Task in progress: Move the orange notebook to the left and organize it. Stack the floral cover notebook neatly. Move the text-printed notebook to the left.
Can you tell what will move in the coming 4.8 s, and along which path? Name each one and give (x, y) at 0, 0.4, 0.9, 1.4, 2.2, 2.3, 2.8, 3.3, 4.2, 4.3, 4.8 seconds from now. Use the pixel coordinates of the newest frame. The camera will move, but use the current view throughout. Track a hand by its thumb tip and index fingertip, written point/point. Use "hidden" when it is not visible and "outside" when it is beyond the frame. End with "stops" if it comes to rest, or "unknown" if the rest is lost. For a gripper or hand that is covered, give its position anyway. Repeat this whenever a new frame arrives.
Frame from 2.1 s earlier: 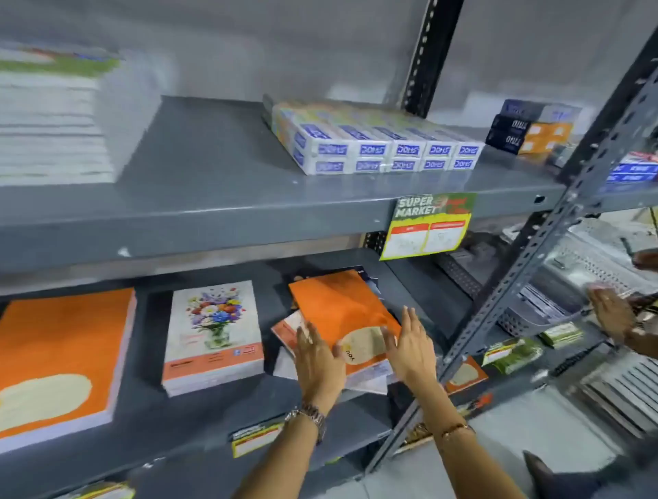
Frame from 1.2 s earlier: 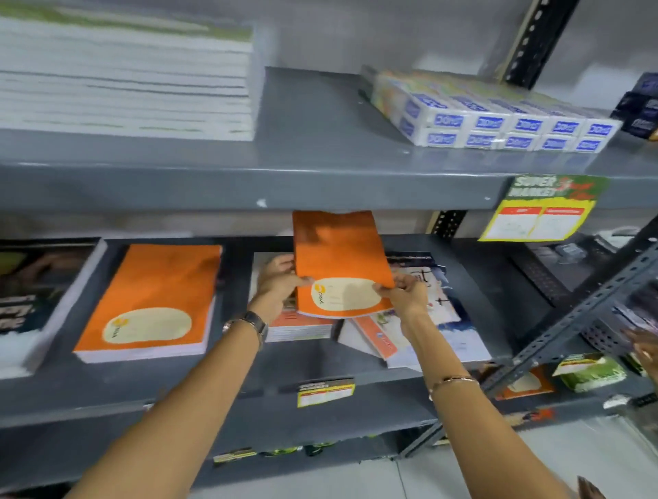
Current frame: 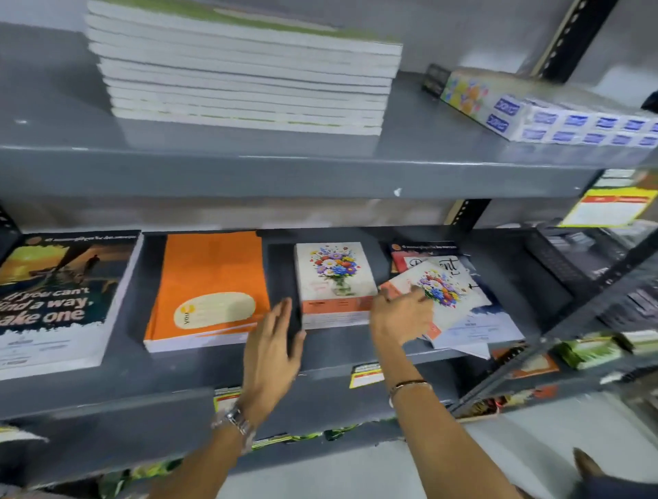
floral cover notebook: (438, 293) (441, 295) (445, 298) (431, 237) (349, 270) stops
"Present is a gift" notebook: (468, 309) (468, 309) (468, 309) (468, 309) (468, 309) (468, 309) (468, 309) (461, 297) (154, 263) (120, 273) (95, 299)
left hand: (301, 332)/(287, 302) (331, 351)/(288, 326) (330, 354)/(288, 324) (327, 354)/(286, 324) (323, 346)/(289, 332) (323, 347)/(288, 331) (458, 321)/(428, 294) (446, 318)/(426, 300) (80, 309)/(76, 283) (30, 320)/(29, 295) outside

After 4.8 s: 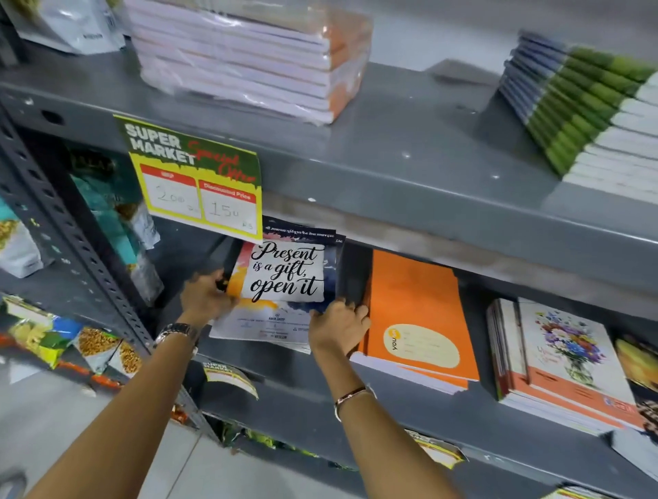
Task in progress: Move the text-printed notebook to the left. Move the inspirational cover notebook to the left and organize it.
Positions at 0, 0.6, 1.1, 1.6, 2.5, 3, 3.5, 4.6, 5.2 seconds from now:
"Present is a gift" notebook: (283, 280) (249, 275) (249, 275) (249, 275) (249, 275) (249, 275) hidden hidden hidden
dark "find a way, make one" notebook: (640, 401) (640, 401) (611, 404) (650, 440) (387, 270) (289, 280) (283, 284) (278, 284) (278, 281)
left hand: (234, 298)/(228, 277) (566, 358)/(572, 317) outside outside/(653, 451) (374, 334)/(364, 306) (258, 321)/(237, 308) (225, 343)/(213, 272) (207, 269)/(220, 281) (212, 332)/(222, 289)
right hand: (315, 306)/(337, 305) (637, 376)/outside outside outside (444, 327)/(465, 312) (318, 316)/(336, 303) (329, 322)/(325, 315) (315, 301)/(328, 294) (281, 343)/(286, 304)

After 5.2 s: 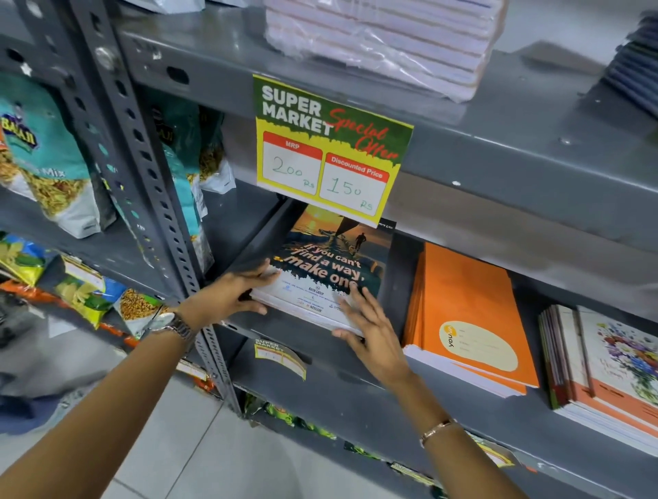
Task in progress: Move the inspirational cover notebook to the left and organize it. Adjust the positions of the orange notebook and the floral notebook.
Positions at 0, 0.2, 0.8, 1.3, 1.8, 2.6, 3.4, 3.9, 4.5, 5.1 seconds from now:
left hand: (267, 310)/(276, 269) (266, 296)/(281, 277) (263, 304)/(275, 273) (267, 252)/(277, 266) (269, 250)/(270, 264) (450, 318)/(427, 284) (437, 310)/(424, 284) (553, 318)/(521, 274) (592, 361)/(568, 334) (602, 351)/(572, 343)
right hand: (336, 328)/(342, 290) (337, 327)/(341, 292) (339, 325)/(338, 293) (371, 294)/(378, 287) (375, 293)/(381, 288) (526, 358)/(524, 347) (517, 360)/(518, 353) outside outside outside

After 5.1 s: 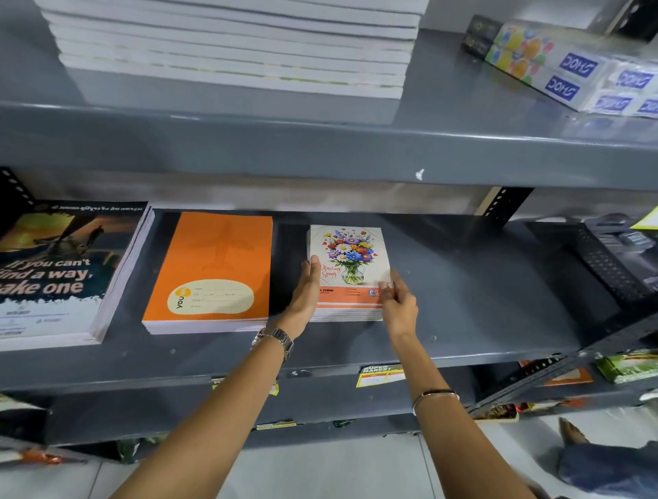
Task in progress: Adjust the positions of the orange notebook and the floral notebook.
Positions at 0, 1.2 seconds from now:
left hand: (316, 257)/(315, 258) (324, 287)/(298, 253)

